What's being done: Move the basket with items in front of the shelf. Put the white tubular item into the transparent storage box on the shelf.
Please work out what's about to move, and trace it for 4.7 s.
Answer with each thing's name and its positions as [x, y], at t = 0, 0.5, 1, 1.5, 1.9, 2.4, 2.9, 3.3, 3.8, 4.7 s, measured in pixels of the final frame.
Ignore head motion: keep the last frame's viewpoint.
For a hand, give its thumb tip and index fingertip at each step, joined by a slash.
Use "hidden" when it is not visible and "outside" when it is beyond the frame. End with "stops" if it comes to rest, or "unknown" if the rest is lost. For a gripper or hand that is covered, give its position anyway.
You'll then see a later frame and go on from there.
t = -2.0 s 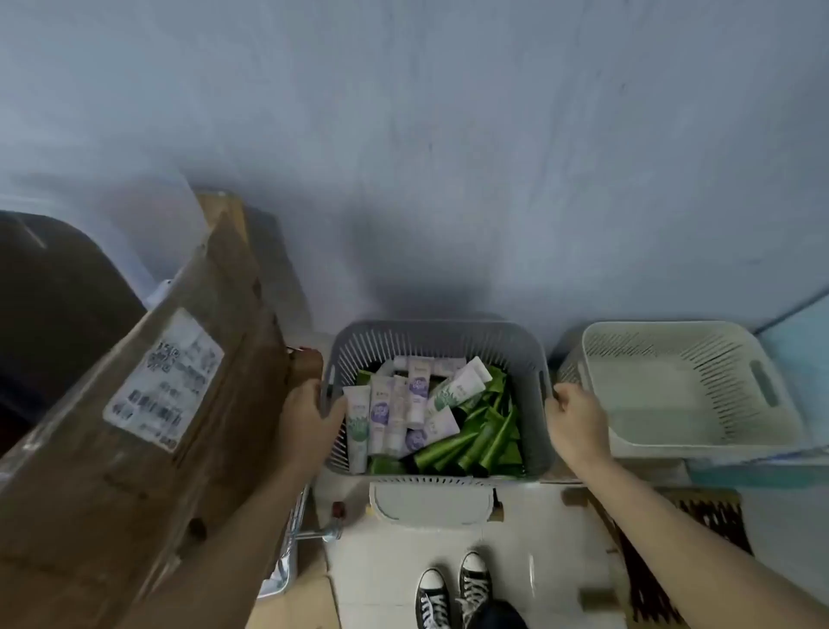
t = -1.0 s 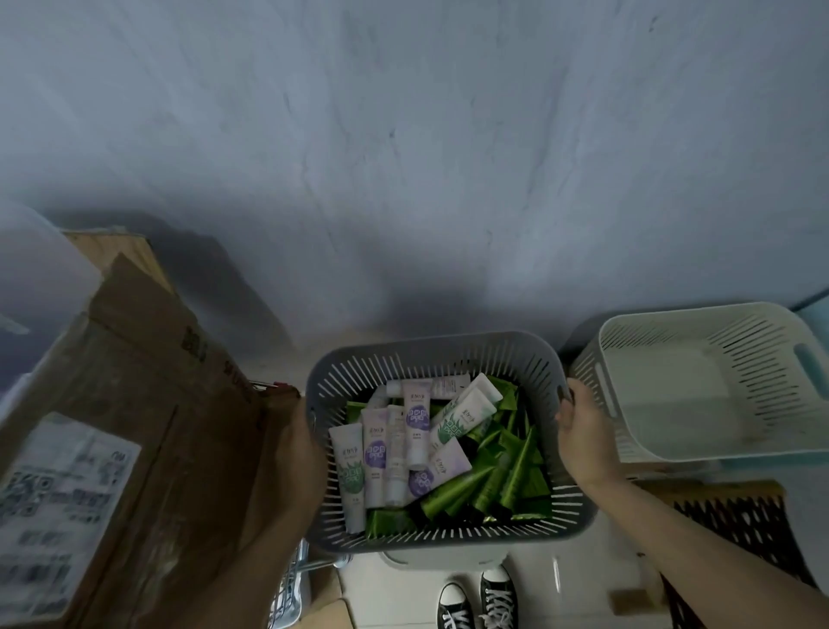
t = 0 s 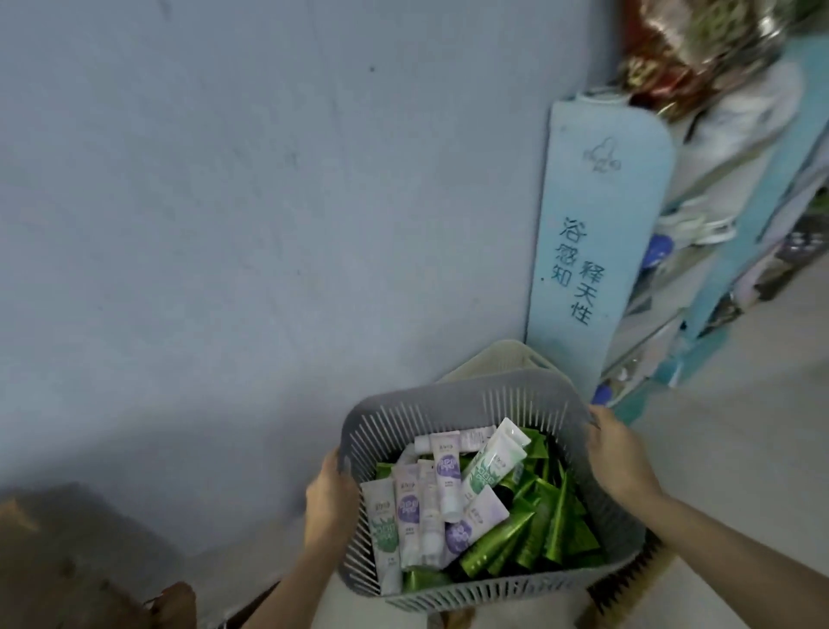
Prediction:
gray slotted plastic basket: [482, 493] [796, 503] outside outside outside outside outside outside outside outside
left hand: [346, 462]/[345, 445] [645, 420]/[632, 407] outside outside outside outside outside outside outside outside
right hand: [594, 430]/[583, 419] outside outside outside outside unknown

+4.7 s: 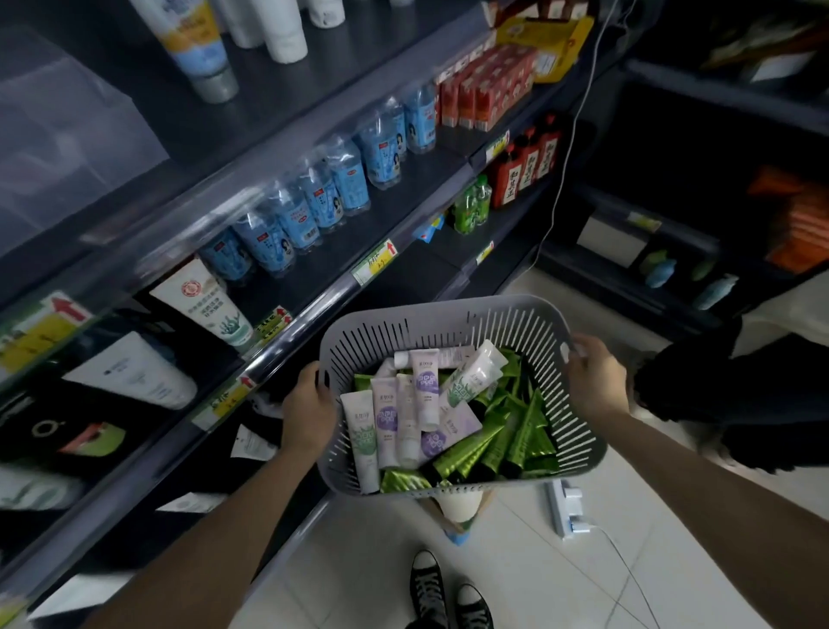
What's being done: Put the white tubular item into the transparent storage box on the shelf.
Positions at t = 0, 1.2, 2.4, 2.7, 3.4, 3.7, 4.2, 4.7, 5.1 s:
white tube with green label: [407, 420] [407, 420] [414, 403] [419, 398] [397, 369] [321, 307] outside outside outside
white tube with purple label: [426, 389] [426, 389] [433, 347] [475, 361] [475, 337] [414, 268] [62, 152] outside outside
left hand: [323, 384]/[324, 363] [402, 376]/[399, 371] [422, 435]/[401, 424] [442, 426]/[411, 403] [409, 362]/[407, 363] [340, 306]/[331, 292] outside unknown
right hand: [578, 351]/[571, 339] [516, 377]/[500, 352] [431, 366]/[443, 361] [463, 364]/[477, 355] [455, 331]/[476, 321] [389, 262]/[407, 249] outside outside outside

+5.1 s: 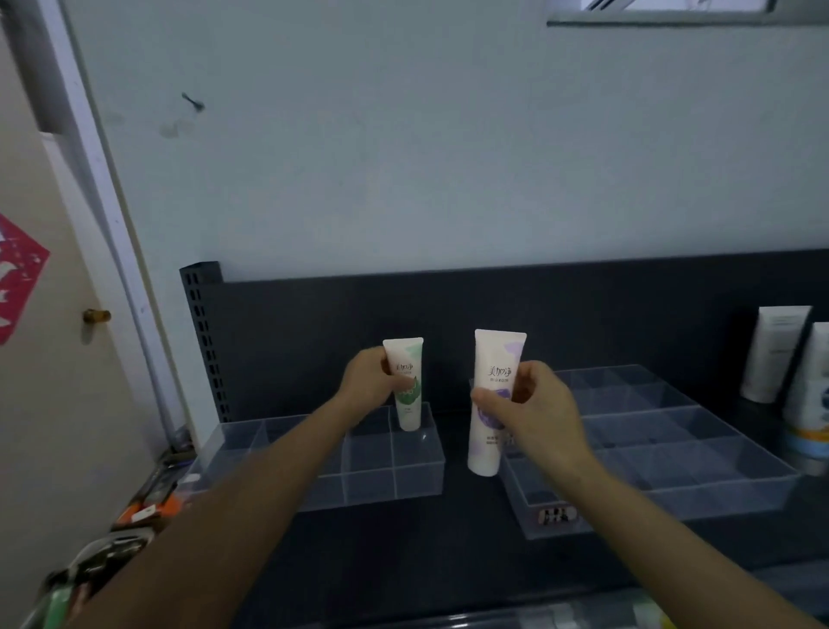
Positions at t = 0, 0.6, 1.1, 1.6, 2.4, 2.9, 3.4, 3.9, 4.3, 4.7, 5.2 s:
white tube with purple label: [492, 401] [453, 389] [419, 431] stops
left hand: [410, 384]/[405, 370] [411, 399]/[395, 382] [371, 419]/[363, 390] [373, 415]/[364, 386] [528, 507]/[511, 475] outside outside outside outside outside outside
right hand: [477, 390]/[499, 374] [439, 382]/[459, 371] [402, 431]/[423, 413] [402, 424]/[426, 412] [578, 473]/[578, 452] outside outside outside outside outside outside

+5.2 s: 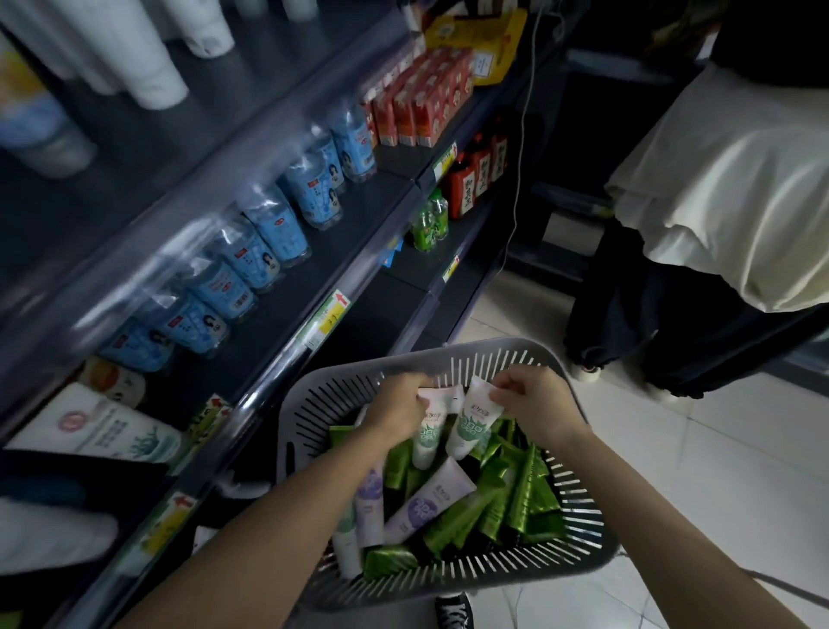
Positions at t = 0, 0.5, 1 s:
white tube with green label: [431, 425] [319, 379] outside
white tube with green label: [474, 418] [383, 369] [41, 359]
left hand: [426, 395]/[430, 389] [273, 355]/[293, 343] outside
right hand: [492, 393]/[493, 400] [362, 329]/[365, 343] outside

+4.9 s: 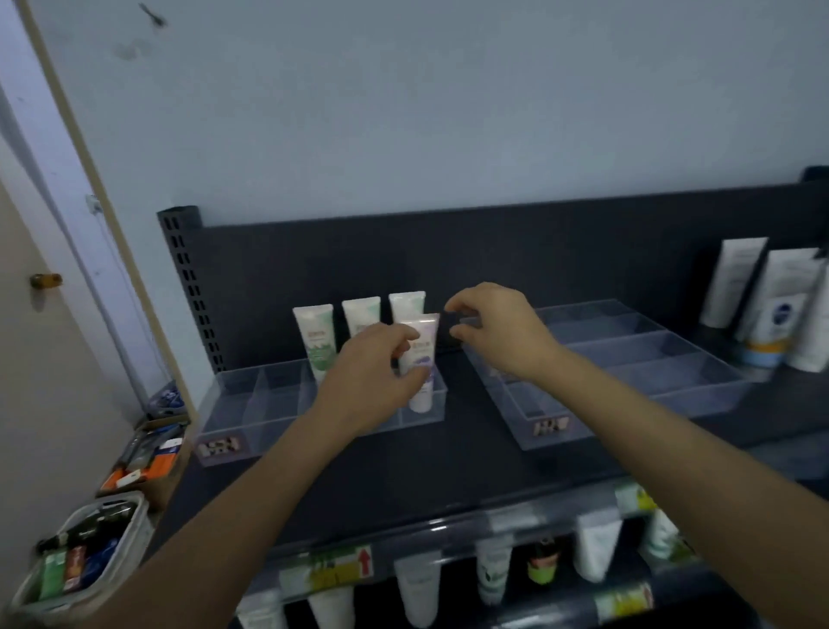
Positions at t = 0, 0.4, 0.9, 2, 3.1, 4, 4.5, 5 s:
white tube with green label: hidden outside outside outside outside [730, 449] [374, 359] [257, 326]
white tube with purple label: hidden outside outside outside outside [794, 467] [488, 383] [380, 332]
left hand: [427, 364]/[420, 331] [690, 459]/[681, 425] outside outside [818, 611]/[827, 606] [698, 397]/[720, 392] [362, 301]/[375, 293] [254, 285]/[263, 281]
right hand: [453, 325]/[446, 305] [719, 419]/[713, 399] outside outside outside [787, 396]/[793, 407] [490, 324]/[489, 327] [390, 282]/[392, 283]

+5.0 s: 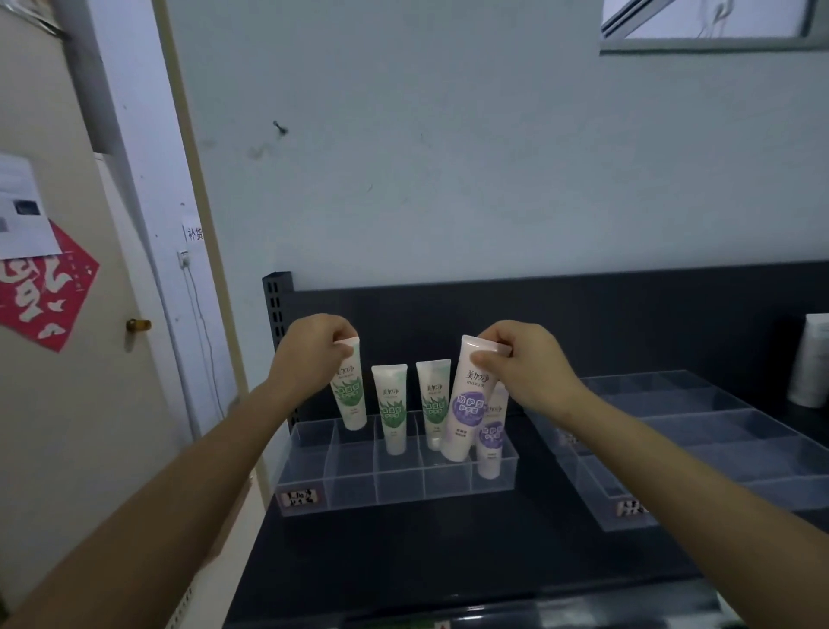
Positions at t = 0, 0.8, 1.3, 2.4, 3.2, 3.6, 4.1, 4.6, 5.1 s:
white tube with green label: [347, 384] [354, 410] [358, 413] [358, 413] hidden hidden hidden hidden hidden
white tube with purple label: [469, 398] [441, 407] [440, 428] [476, 439] hidden hidden hidden hidden hidden
left hand: [345, 346]/[353, 342] [357, 372]/[361, 361] [367, 367]/[369, 348] [652, 496]/[627, 467] outside outside outside outside outside
right hand: [475, 350]/[476, 351] [438, 371]/[440, 369] [436, 390]/[441, 386] [696, 495]/[689, 456] outside outside outside outside outside

